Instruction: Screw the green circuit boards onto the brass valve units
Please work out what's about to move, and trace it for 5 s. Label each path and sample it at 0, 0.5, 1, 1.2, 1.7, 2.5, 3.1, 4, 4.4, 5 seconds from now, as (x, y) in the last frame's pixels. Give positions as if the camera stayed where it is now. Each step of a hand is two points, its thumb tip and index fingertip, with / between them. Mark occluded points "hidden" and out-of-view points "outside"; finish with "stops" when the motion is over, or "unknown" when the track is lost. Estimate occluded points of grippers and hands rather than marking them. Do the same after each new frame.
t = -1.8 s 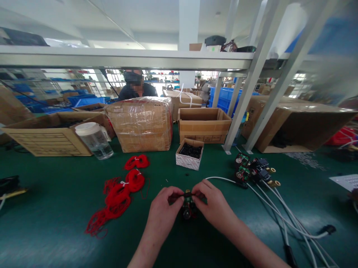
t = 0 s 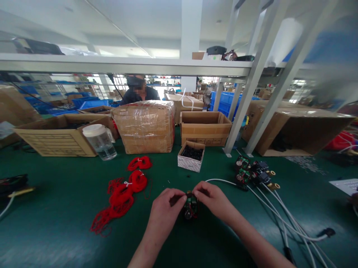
small black plastic part: hidden hidden hidden hidden hidden hidden hidden hidden (194, 161) (198, 205)
left hand: (184, 197)/(186, 198) (182, 200)/(185, 197) (183, 201)/(186, 196) (183, 199)/(185, 196) (183, 198)/(185, 196) (182, 218)/(184, 196) (185, 221)/(184, 196) (182, 227)/(183, 195) (184, 226)/(183, 194) (185, 222)/(183, 195)
right hand: (195, 194)/(193, 196) (197, 198)/(193, 196) (198, 200)/(193, 196) (197, 198)/(193, 196) (196, 199)/(193, 196) (200, 218)/(192, 194) (198, 222)/(192, 195) (183, 154)/(184, 153) (197, 162)/(193, 163) (203, 215)/(200, 207)

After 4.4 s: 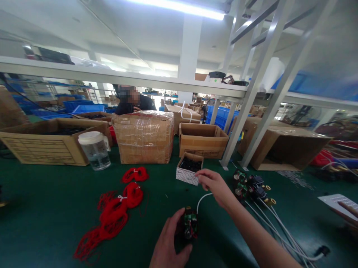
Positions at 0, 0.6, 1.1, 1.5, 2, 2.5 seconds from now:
small black plastic part: (195, 175) (200, 224) (212, 233) (199, 224) (196, 226) (195, 226)
left hand: (184, 248)/(183, 211) (185, 243)/(183, 212) (184, 244)/(183, 211) (184, 239)/(186, 212) (185, 239)/(190, 213) (186, 239)/(192, 213)
right hand: (198, 176)/(194, 177) (207, 235)/(202, 225) (211, 232)/(212, 233) (202, 230)/(200, 229) (197, 230)/(197, 233) (197, 229)/(199, 233)

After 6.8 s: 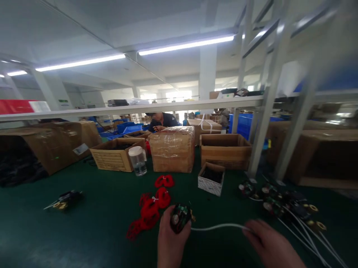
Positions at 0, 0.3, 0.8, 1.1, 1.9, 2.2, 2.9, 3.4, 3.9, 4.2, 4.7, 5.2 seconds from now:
valve unit with green circuit board and white cable: (181, 218) (202, 227) (204, 231) (206, 229) (208, 233) stops
thin red wire: hidden hidden hidden hidden hidden hidden hidden (191, 207) (193, 208) (197, 213) (205, 221) (209, 236)
left hand: (186, 222)/(174, 208) (207, 238)/(192, 209) (208, 246)/(200, 213) (208, 242)/(201, 214) (169, 215)/(171, 214) (171, 216)/(172, 216) (172, 200)/(172, 206) (191, 202)/(189, 210) (188, 205)/(189, 208) (191, 210)/(194, 213) (204, 227)/(203, 210) (209, 245)/(209, 235)

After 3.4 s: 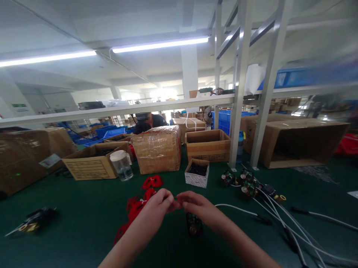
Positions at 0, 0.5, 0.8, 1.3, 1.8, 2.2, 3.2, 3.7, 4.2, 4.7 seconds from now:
thin red wire: (175, 200) (177, 201) (181, 205) (189, 210) (193, 223) (197, 237) hidden hidden hidden hidden
left hand: (174, 196)/(173, 203) (172, 199)/(173, 202) (176, 203)/(178, 206) (188, 216)/(187, 201) (193, 231)/(194, 223) (197, 247)/(199, 252) (187, 215)/(189, 218) (185, 214)/(189, 214) stops
right hand: (181, 205)/(177, 199) (186, 199)/(182, 203) (189, 204)/(184, 201) (193, 216)/(185, 207) (198, 229)/(191, 227) (202, 244)/(192, 239) (201, 218)/(198, 219) (202, 215)/(198, 213) (201, 214)/(198, 213) (199, 210)/(196, 213)

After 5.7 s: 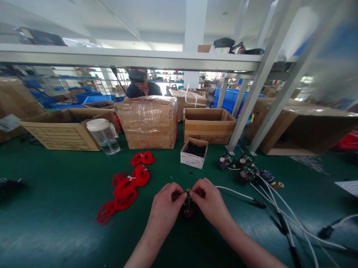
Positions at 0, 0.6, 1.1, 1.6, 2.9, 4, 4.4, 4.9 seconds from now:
left hand: (183, 193)/(183, 197) (180, 199)/(183, 195) (180, 216)/(182, 195) (185, 216)/(181, 194) unknown
right hand: (194, 192)/(194, 195) (197, 195)/(193, 194) (201, 214)/(193, 193) (200, 216)/(192, 193) (192, 149)/(193, 146) (200, 208)/(201, 210) (197, 209)/(200, 205) (196, 208)/(199, 215)

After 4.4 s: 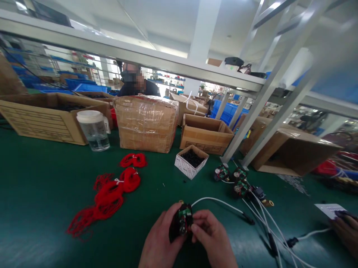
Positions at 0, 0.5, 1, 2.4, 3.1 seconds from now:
right hand: (191, 225)/(193, 220) (190, 224)/(192, 231) (190, 221)/(194, 231) (194, 221)/(195, 236) (197, 224)/(189, 227)

